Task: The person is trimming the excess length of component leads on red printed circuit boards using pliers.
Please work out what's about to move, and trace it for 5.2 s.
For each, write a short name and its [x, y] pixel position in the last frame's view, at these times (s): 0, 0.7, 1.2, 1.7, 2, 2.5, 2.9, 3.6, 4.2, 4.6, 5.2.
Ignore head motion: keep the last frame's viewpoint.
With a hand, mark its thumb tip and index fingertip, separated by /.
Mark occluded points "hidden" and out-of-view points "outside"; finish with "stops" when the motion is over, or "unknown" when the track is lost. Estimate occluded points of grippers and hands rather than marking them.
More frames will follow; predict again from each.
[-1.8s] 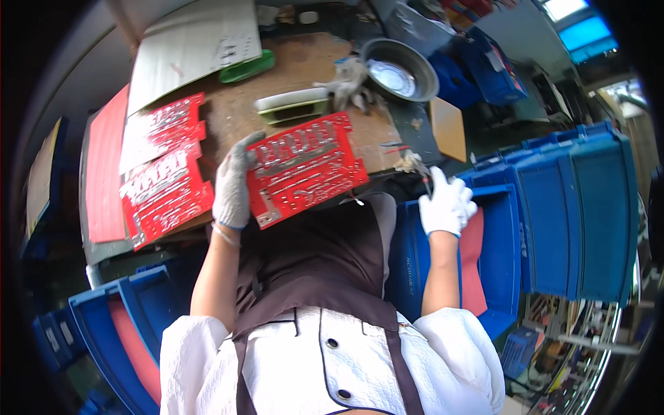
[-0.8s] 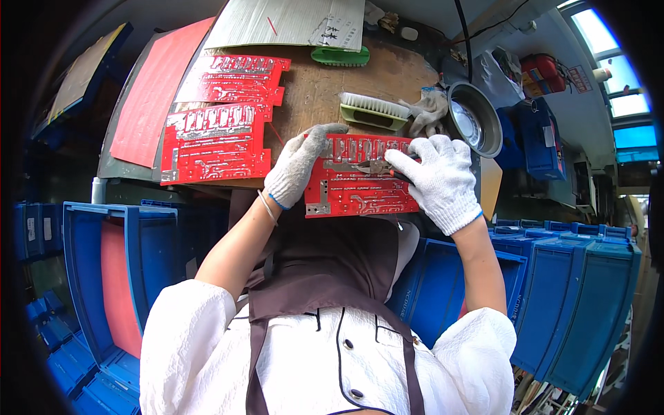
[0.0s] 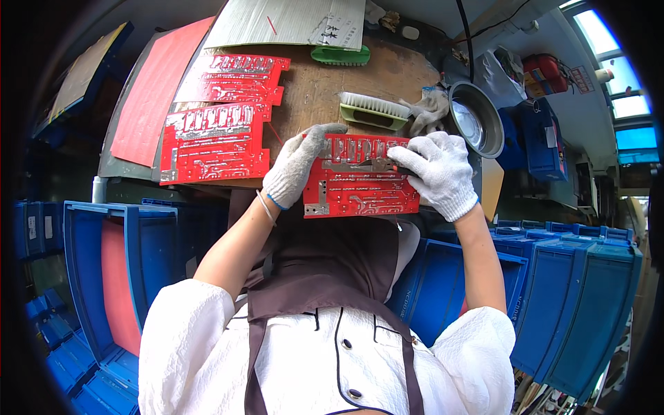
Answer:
red circuit board: hidden hidden [358, 175] [360, 177] [361, 179] [363, 182] [363, 187] [363, 187] [355, 172] [344, 163] [344, 164]
cutting pliers: [384, 166] [379, 166] [386, 163] [384, 165] [383, 165] [392, 196] [379, 209] [382, 207] [455, 239] [444, 234] [442, 226]
right hand: [411, 175]/[392, 153] [411, 171]/[388, 151] [410, 171]/[391, 150] [411, 170]/[390, 150] [411, 165]/[390, 149] [394, 217]/[403, 184] [377, 229]/[394, 200] [375, 224]/[389, 201] [441, 249]/[461, 233] [434, 247]/[457, 226] [428, 246]/[454, 211]

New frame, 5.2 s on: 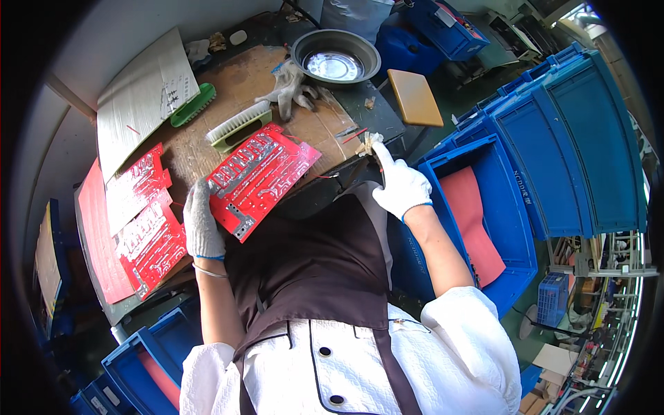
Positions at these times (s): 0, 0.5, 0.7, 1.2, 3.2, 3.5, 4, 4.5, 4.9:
cutting pliers: [378, 164] [377, 181] [374, 186] [319, 224] [338, 220] [336, 219] [335, 231] [320, 181] [310, 150]
left hand: [196, 184]/[208, 180] [196, 184]/[208, 183] [195, 184]/[209, 187] [292, 234]/[281, 206] [310, 217]/[308, 213] [285, 204]/[288, 200] [214, 241]/[199, 227] [211, 194]/[202, 193] [212, 199]/[193, 185]
right hand: [379, 191]/[378, 143] [372, 205]/[383, 154] [368, 204]/[378, 158] [331, 235]/[313, 199] [347, 229]/[334, 200] [341, 231]/[331, 201] [347, 221]/[314, 218] [335, 201]/[318, 162] [337, 164]/[309, 135]

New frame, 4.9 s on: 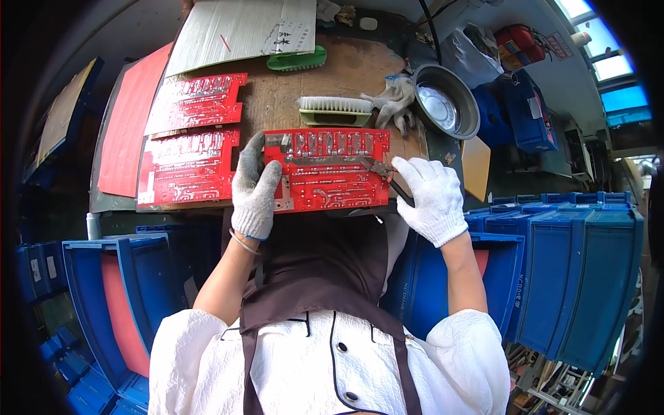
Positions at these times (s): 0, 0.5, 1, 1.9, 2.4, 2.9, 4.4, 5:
cutting pliers: [387, 175] [381, 173] [382, 170] [375, 175] [375, 181] [365, 192] stops
left hand: [274, 163]/[259, 137] [272, 165]/[256, 137] [272, 165]/[256, 137] [272, 163]/[258, 136] [273, 168]/[257, 140] [271, 187]/[246, 157] stops
right hand: [401, 201]/[395, 162] [403, 190]/[389, 157] [407, 187]/[389, 155] [401, 184]/[382, 159] [385, 201]/[386, 164] [362, 213]/[378, 180] stops

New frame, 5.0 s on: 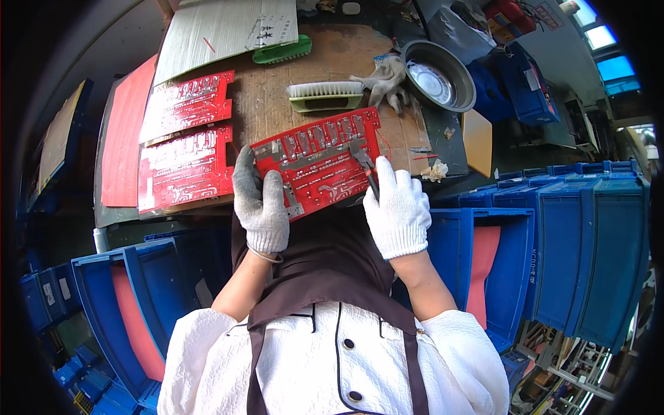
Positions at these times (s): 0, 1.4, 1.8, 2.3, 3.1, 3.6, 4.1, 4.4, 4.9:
red circuit board: [316, 161] [318, 158] [318, 159] [318, 160] [320, 159] [318, 159] [311, 148] [311, 148] [315, 153]
cutting pliers: [368, 171] [349, 173] [345, 171] [341, 170] [343, 174] [341, 171] [310, 192] [346, 163] [337, 139]
left hand: [268, 175]/[242, 150] [260, 164]/[262, 162] [262, 168]/[262, 165] [263, 169]/[262, 166] [264, 169]/[264, 166] [262, 167]/[261, 165] [270, 180]/[274, 174] [257, 166]/[242, 154] [280, 157]/[280, 142]
right hand: [369, 194]/[381, 158] [359, 193]/[358, 152] [355, 193]/[358, 155] [348, 195]/[352, 158] [352, 199]/[357, 163] [350, 198]/[353, 161] [329, 209]/[312, 168] [357, 181]/[348, 140] [346, 155]/[328, 118]

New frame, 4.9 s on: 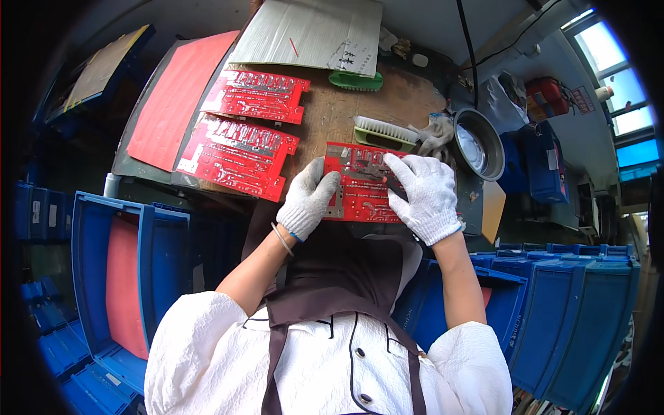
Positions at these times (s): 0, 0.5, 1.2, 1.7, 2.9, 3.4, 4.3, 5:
cutting pliers: [389, 178] [397, 174] [392, 177] [467, 256] [423, 185] [422, 180] [438, 203] [376, 253]
left hand: [335, 177]/[336, 164] [337, 182]/[337, 172] [334, 184]/[333, 180] [322, 173]/[319, 163] [328, 177]/[331, 167] [328, 177]/[330, 169] [329, 172]/[332, 167] [324, 169]/[326, 162]
right hand: [391, 194]/[388, 158] [399, 183]/[388, 146] [399, 187]/[389, 159] [459, 266]/[470, 254] [429, 201]/[432, 173] [434, 195]/[430, 174] [424, 213]/[442, 201] [370, 271]/[386, 246]

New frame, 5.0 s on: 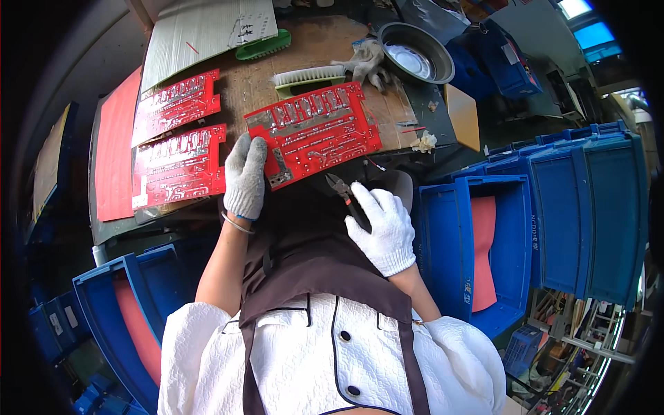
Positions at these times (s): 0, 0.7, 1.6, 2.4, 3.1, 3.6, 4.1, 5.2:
red circuit board: [312, 133] [309, 133] [218, 50] [221, 53] [256, 52] stops
cutting pliers: [348, 199] [366, 187] [505, 233] [470, 301] [506, 296] [475, 302] hidden [431, 115]
red circuit board with yellow components: hidden hidden [487, 307] [456, 293] [492, 298] [465, 299] hidden [435, 130]
pink foam sheet: [482, 252] [482, 252] [482, 252] [482, 252] [482, 252] [473, 258] [554, 72] [124, 140]
left hand: [258, 140]/[261, 133] [256, 142]/[256, 136] [177, 56]/[176, 50] [188, 54]/[177, 61] [481, 224]/[484, 203] [470, 238]/[458, 221] [439, 40]/[430, 28] [97, 189]/[92, 214]
right hand: [349, 221]/[354, 188] [363, 208]/[371, 177] [496, 236]/[505, 232] [454, 303]/[460, 306] [493, 301]/[502, 301] [465, 310]/[475, 310] [504, 318]/[509, 322] [430, 131]/[438, 108]

